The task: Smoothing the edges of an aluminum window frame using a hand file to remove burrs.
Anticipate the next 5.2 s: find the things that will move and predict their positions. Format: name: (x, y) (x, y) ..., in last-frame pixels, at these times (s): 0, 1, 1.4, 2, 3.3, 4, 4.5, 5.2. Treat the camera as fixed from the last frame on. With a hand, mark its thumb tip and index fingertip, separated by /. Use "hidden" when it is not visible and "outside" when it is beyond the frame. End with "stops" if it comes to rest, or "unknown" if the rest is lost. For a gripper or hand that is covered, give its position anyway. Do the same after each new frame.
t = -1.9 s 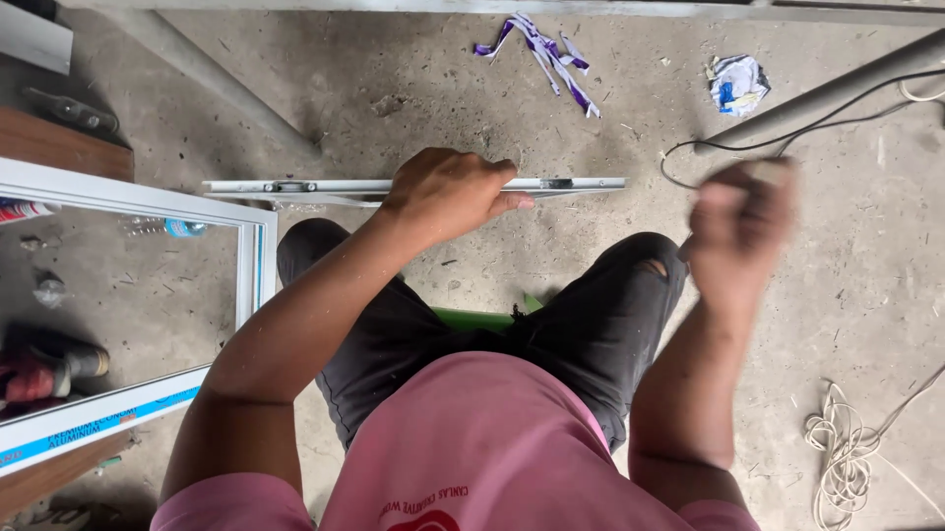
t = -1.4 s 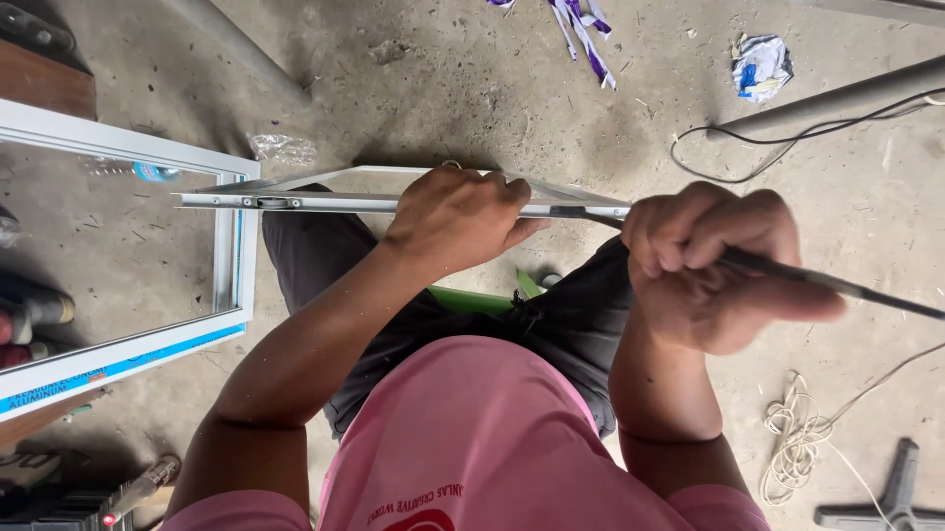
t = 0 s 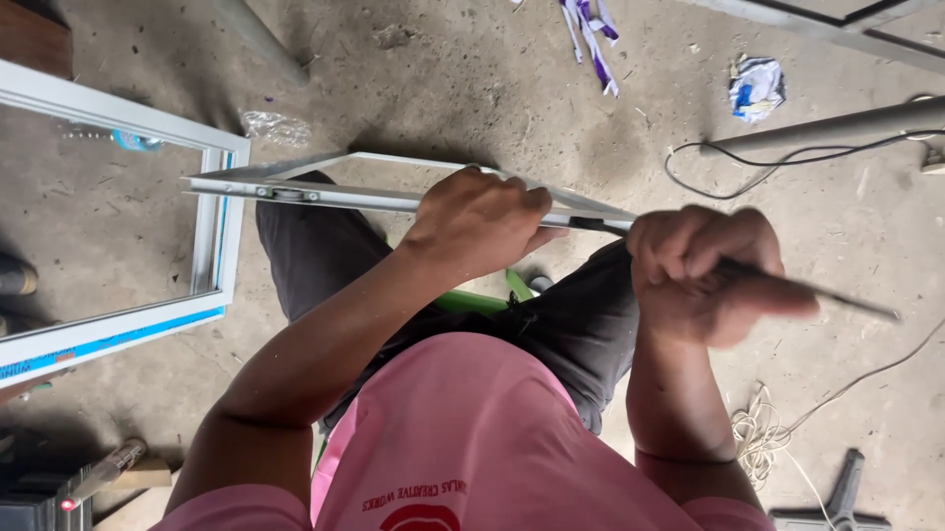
flat metal hand file: (738, 270) (811, 320) (762, 272) (719, 262) (780, 309) (701, 238) (694, 231) (731, 272)
right hand: (819, 320)/(709, 273) (919, 411)/(859, 365) (849, 329)/(751, 280) (760, 304)/(687, 255) (870, 382)/(866, 360) (810, 293)/(775, 312) (755, 254)/(688, 286) (833, 334)/(693, 284)

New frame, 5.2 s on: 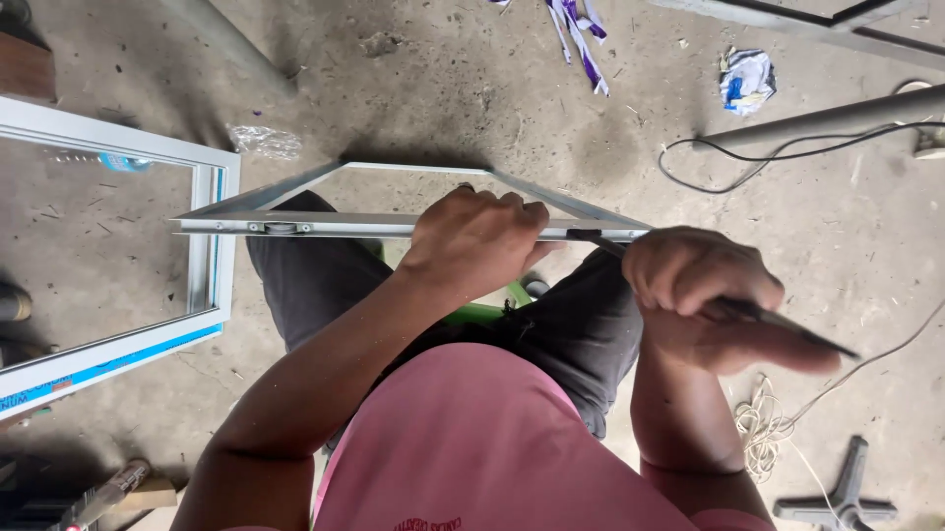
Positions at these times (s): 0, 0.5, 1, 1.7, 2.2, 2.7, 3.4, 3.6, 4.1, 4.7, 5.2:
aluminum window sash frame with roller: (393, 226) (391, 222) (390, 215) (385, 209) (388, 210) (392, 201) (401, 191) (392, 203) (398, 199) (393, 199) (390, 195)
flat metal hand file: (727, 302) (766, 302) (821, 325) (715, 253) (727, 271) (761, 264) (759, 239) (761, 248) (764, 247) (736, 235) (763, 222)
left hand: (556, 244)/(519, 221) (555, 240)/(511, 218) (557, 238)/(511, 214) (556, 233)/(514, 210) (559, 233)/(514, 211) (559, 221)/(517, 202) (562, 218)/(520, 203) (556, 218)/(517, 206) (558, 218)/(518, 205) (558, 216)/(515, 198) (548, 212)/(512, 195)
right hand: (833, 369)/(689, 313) (885, 362)/(732, 305) (909, 380)/(820, 310) (805, 293)/(674, 256) (780, 290)/(659, 260) (844, 304)/(692, 254) (847, 279)/(712, 229) (834, 269)/(712, 241) (848, 287)/(716, 240) (849, 266)/(715, 232) (856, 239)/(717, 217)

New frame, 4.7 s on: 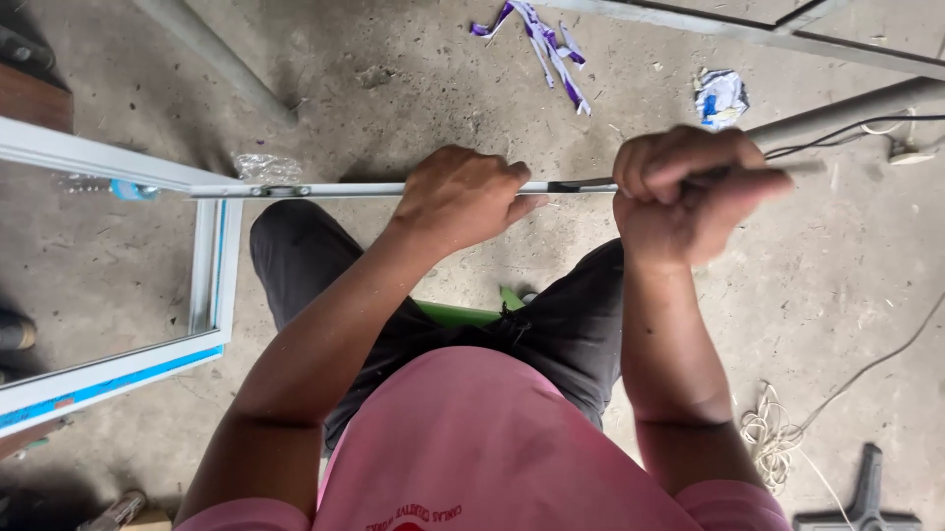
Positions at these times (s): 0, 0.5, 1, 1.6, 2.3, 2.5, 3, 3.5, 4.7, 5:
flat metal hand file: (691, 177) (710, 159) (721, 165) (717, 175) (726, 192) (692, 174) (691, 178) (632, 172) (647, 166) (684, 167)
right hand: (787, 190)/(673, 178) (787, 162)/(674, 163) (783, 166)/(663, 170) (790, 205)/(661, 192) (793, 210)/(666, 201) (746, 178)/(640, 177) (742, 179)/(628, 172) (726, 162)/(616, 163) (731, 171)/(632, 171) (739, 179)/(634, 173)

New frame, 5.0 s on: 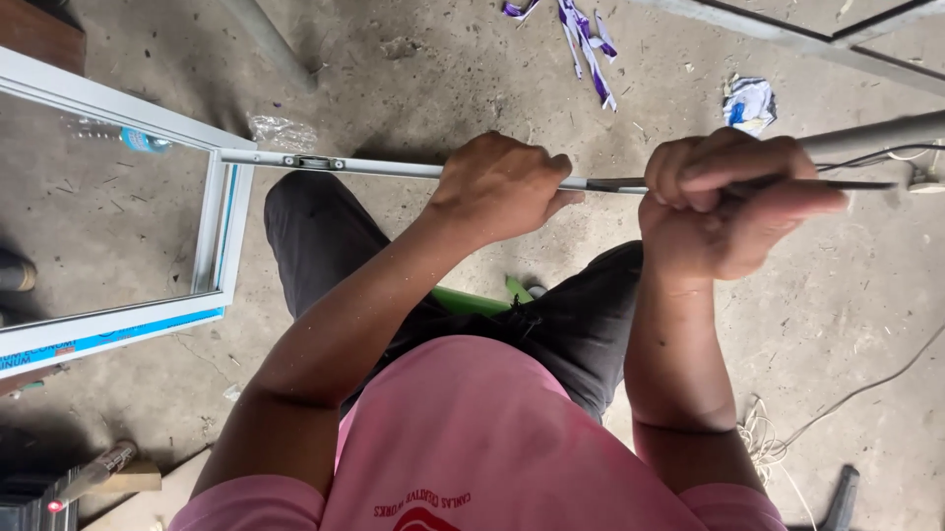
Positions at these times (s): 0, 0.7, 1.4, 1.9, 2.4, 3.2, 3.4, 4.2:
flat metal hand file: (743, 186) (708, 179) (687, 170) (717, 156) (726, 163) (708, 187) stops
right hand: (802, 205)/(688, 186) (799, 204)/(684, 186) (774, 184)/(670, 167) (796, 160)/(697, 151) (792, 175)/(702, 165) (776, 205)/(655, 212) (761, 207)/(655, 214) (799, 207)/(690, 180)

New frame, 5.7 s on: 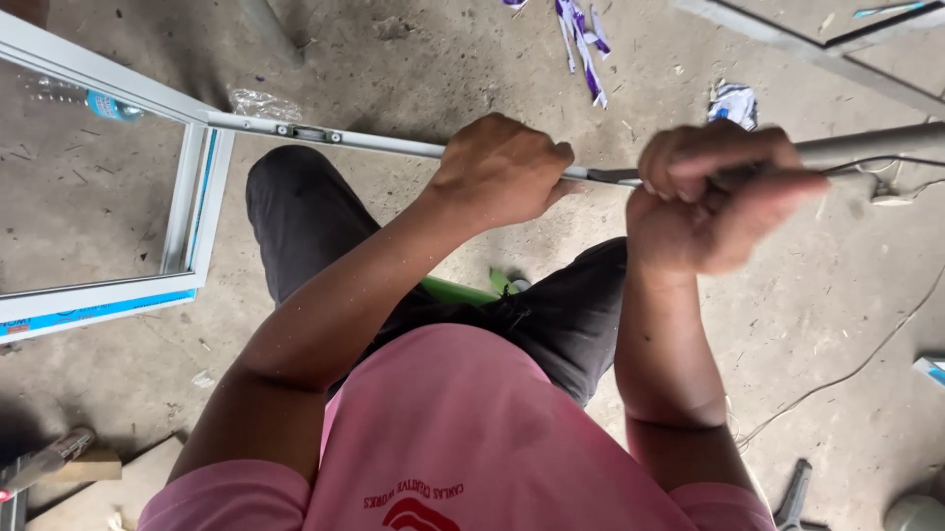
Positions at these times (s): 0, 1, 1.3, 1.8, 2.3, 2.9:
flat metal hand file: (727, 177) (758, 183) (725, 172) (728, 166) (749, 191) (727, 163)
right hand: (807, 188)/(696, 168) (829, 209)/(721, 171) (807, 202)/(699, 169) (814, 188)/(700, 165) (821, 210)/(718, 175) (826, 194)/(713, 156)

